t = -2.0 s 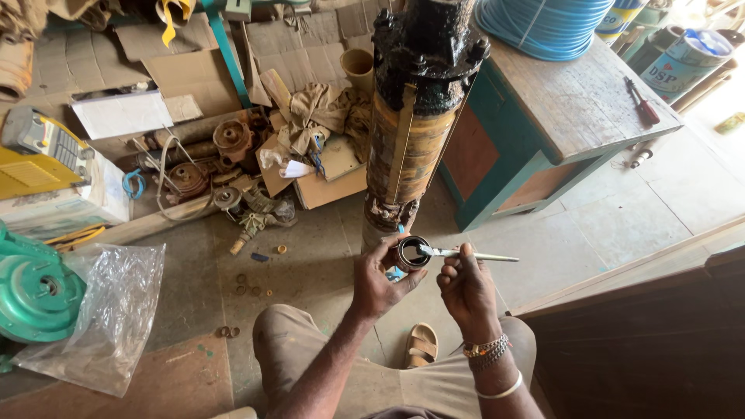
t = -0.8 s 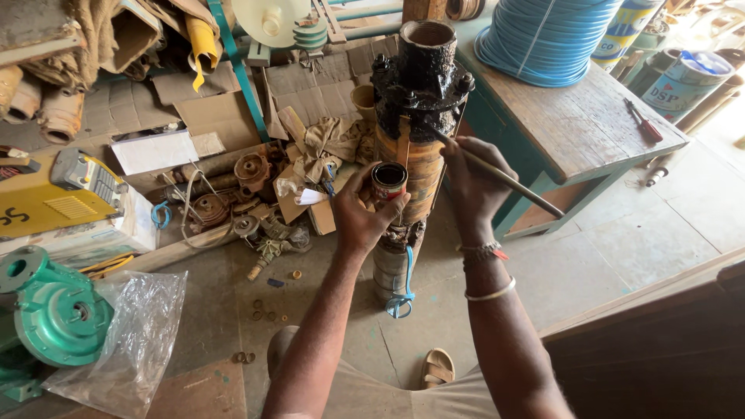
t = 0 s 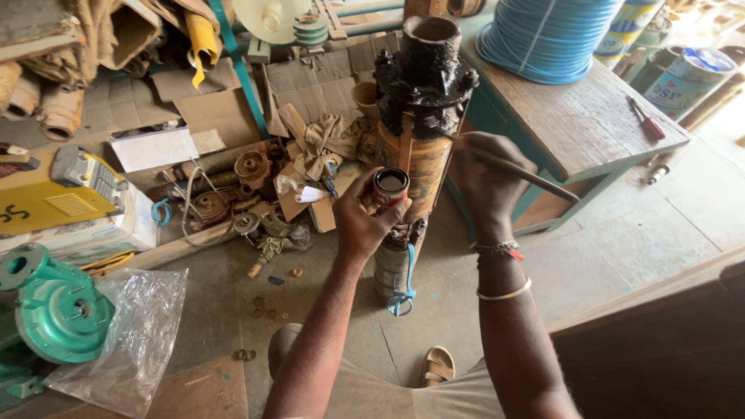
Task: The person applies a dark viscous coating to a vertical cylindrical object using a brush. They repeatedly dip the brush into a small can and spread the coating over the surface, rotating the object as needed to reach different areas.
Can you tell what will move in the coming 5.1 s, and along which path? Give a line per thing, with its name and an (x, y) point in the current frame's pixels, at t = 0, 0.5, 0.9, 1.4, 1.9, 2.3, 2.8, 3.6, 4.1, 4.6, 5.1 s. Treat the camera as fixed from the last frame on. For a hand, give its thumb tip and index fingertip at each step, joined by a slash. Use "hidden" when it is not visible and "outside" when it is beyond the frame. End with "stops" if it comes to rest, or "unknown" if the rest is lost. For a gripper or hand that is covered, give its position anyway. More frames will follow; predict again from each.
small can of black paint: (390, 187) (394, 197) (399, 210) (408, 216) (418, 210) (437, 217) (451, 219) (463, 227) (455, 220) (465, 210) (444, 201)
long thin paintbrush: (512, 170) (503, 184) (531, 185) (545, 175) (544, 186) (521, 161) (542, 169) (553, 180) (512, 213) (527, 223) (564, 187)
left hand: (407, 201)/(383, 169) (410, 211)/(388, 178) (416, 226)/(392, 191) (423, 232)/(400, 196) (433, 226)/(412, 193) (450, 236)/(433, 199) (465, 237)/(448, 201) (476, 244)/(459, 208) (467, 238)/(452, 204) (484, 224)/(463, 191) (461, 215)/(437, 181)
right hand: (460, 136)/(464, 132) (471, 156)/(477, 149) (487, 151)/(493, 147) (499, 145)/(506, 142) (503, 180)/(500, 179) (474, 180)/(481, 186) (496, 183)/(499, 189) (508, 191)/(511, 196) (513, 205)/(498, 209) (522, 212)/(518, 204) (531, 168)/(535, 159)

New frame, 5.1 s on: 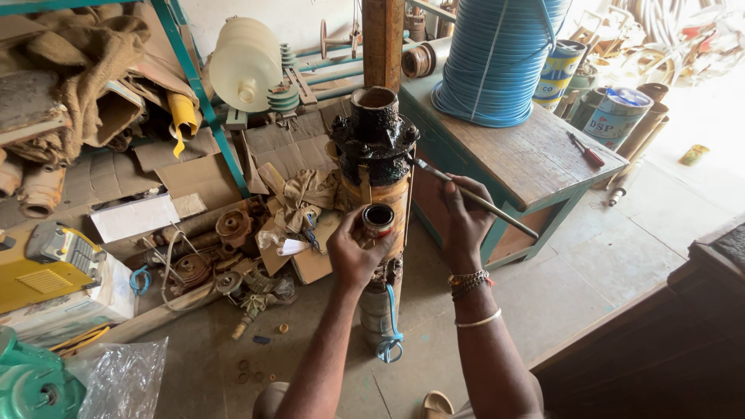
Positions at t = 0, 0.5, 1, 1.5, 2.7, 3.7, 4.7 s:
small can of black paint: (378, 220) (370, 232) (371, 245) (366, 249) (388, 249) (395, 242) (406, 240)
long thin paintbrush: (475, 198) (464, 214) (454, 232) (465, 222) (472, 204) (473, 194) (513, 186)
left hand: (394, 231)/(372, 204) (386, 243)/(362, 217) (386, 259)/(364, 230) (383, 261)/(358, 233) (404, 262)/(379, 233) (410, 254)/(389, 228) (422, 250)/(403, 227)
right hand: (445, 185)/(449, 177) (433, 195)/(437, 189) (423, 205)/(426, 199) (438, 195)/(441, 192) (448, 178)/(450, 172) (430, 177)/(431, 172) (471, 167)/(474, 160)

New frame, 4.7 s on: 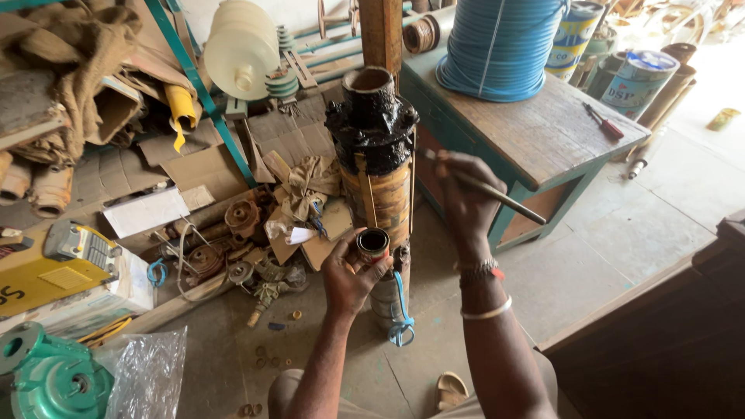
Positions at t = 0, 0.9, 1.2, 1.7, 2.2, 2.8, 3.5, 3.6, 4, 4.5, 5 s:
small can of black paint: (371, 246) (389, 243) (391, 239) (394, 235) (401, 233) (420, 221) (441, 206) (445, 203) (456, 196) (463, 190) (471, 184)
long thin paintbrush: (484, 187) (486, 188) (470, 208) (463, 206) (441, 203) (500, 180) (513, 159) (523, 156) (518, 162) (513, 161) (518, 146)
left hand: (388, 258)/(368, 231) (404, 254)/(385, 228) (405, 250)/(386, 225) (409, 246)/(389, 223) (415, 244)/(396, 221) (434, 230)/(416, 209) (454, 214)/(437, 195) (458, 210)/(441, 192) (469, 201)/(453, 184) (475, 196)/(460, 180) (483, 190)/(469, 175)
right hand: (435, 165)/(438, 157) (450, 168)/(447, 170) (431, 184)/(435, 181) (432, 169)/(435, 166) (426, 177)/(429, 174) (467, 158)/(470, 154) (487, 145)/(490, 139) (494, 142)/(498, 135) (494, 146)/(496, 142) (491, 145)/(493, 140) (505, 128)/(508, 124)

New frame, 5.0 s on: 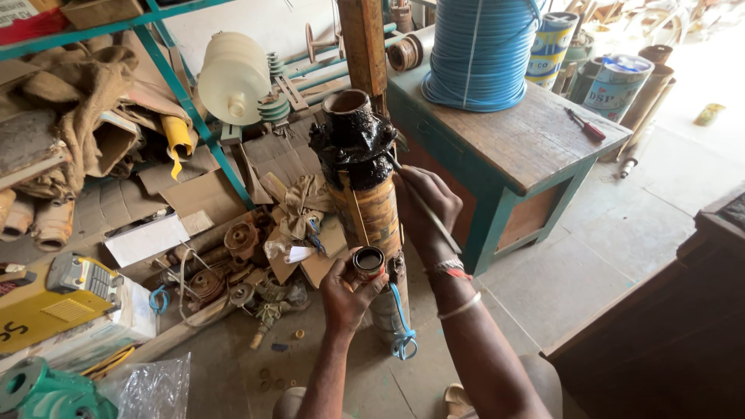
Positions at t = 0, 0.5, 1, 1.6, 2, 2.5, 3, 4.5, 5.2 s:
small can of black paint: (368, 263) (376, 257) (386, 250) (368, 267) (368, 267) (377, 258) (362, 271) (351, 295) (370, 282)
long thin paintbrush: (423, 205) (418, 198) (430, 199) (438, 216) (431, 216) (441, 197) (437, 201) (401, 318) (419, 271)
left hand: (386, 273)/(366, 246) (392, 267)/(373, 242) (406, 257)/(387, 231) (386, 278)/(366, 250) (387, 278)/(366, 251) (394, 268)/(372, 241) (383, 277)/(361, 249) (378, 300)/(358, 269) (402, 297)/(368, 258)
right hand: (395, 171)/(401, 164) (398, 169)/(401, 168) (405, 162)/(409, 153) (399, 184)/(405, 175) (411, 176)/(407, 169) (429, 165)/(424, 157) (423, 163)/(420, 155) (371, 321)/(381, 296) (408, 280)/(398, 268)

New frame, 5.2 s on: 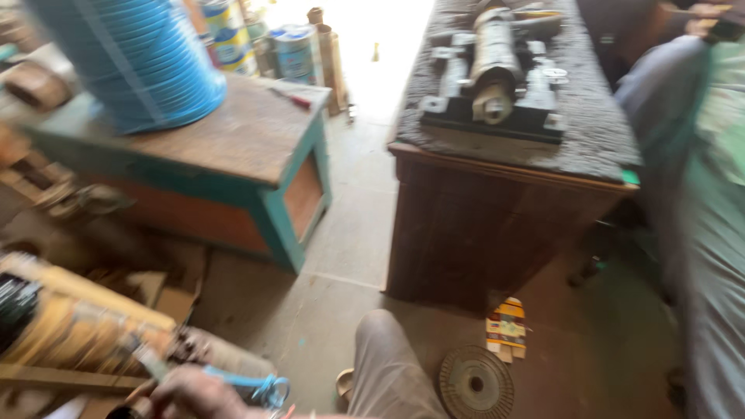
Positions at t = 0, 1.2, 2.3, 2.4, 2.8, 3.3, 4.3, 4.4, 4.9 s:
small can of black paint: (126, 413) (262, 336) (242, 355) (242, 358) (245, 373) (239, 388) (233, 377) (226, 379) (206, 411)
long thin paintbrush: (157, 369) (291, 332) (269, 340) (269, 343) (278, 364) (277, 379) (276, 371) (269, 370) (254, 394)
tall cylindrical pump with black top: (82, 332) (60, 317) (68, 314) (51, 320) (59, 326) (34, 355) (28, 347) (46, 342) (46, 342)
left hand: (182, 392)/(105, 386) (15, 289)/outside outside (17, 297)/outside (68, 281)/outside (37, 328)/outside (60, 333)/outside (108, 369)/outside outside/(180, 411)
right hand: (141, 398)/(125, 389) (249, 356)/(274, 320) (230, 376)/(255, 333) (229, 378)/(255, 335) (237, 395)/(259, 350) (234, 411)/(253, 365) (233, 401)/(248, 357) (227, 402)/(242, 356) outside/(220, 382)

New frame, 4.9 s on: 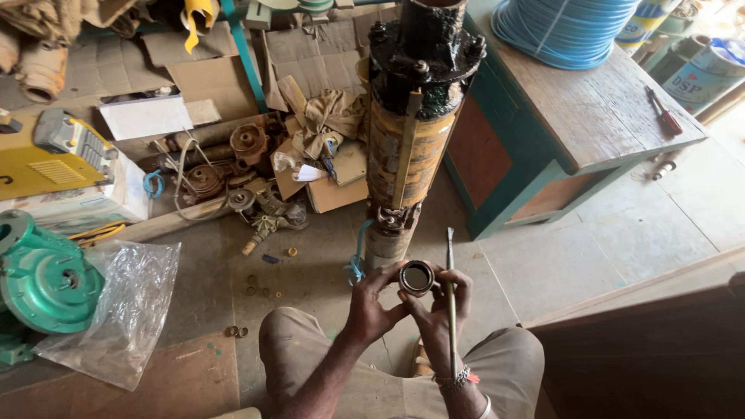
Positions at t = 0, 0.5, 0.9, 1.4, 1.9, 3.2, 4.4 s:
small can of black paint: (416, 278) (410, 284) (403, 286) (407, 291) (414, 297) (409, 240) (406, 239)
long thin paintbrush: (451, 305) (454, 312) (501, 310) (491, 308) (483, 320) (483, 225) (506, 166)
left hand: (416, 302)/(406, 261) (419, 306)/(404, 266) (411, 299)/(400, 264) (416, 306)/(406, 270) (419, 310)/(411, 275) (422, 257)/(406, 219) (417, 256)/(402, 220)
right hand: (403, 295)/(441, 274) (428, 299)/(443, 281) (463, 295)/(463, 286) (451, 298)/(449, 293) (450, 313)/(440, 305) (491, 217)/(482, 208) (490, 139)/(489, 128)

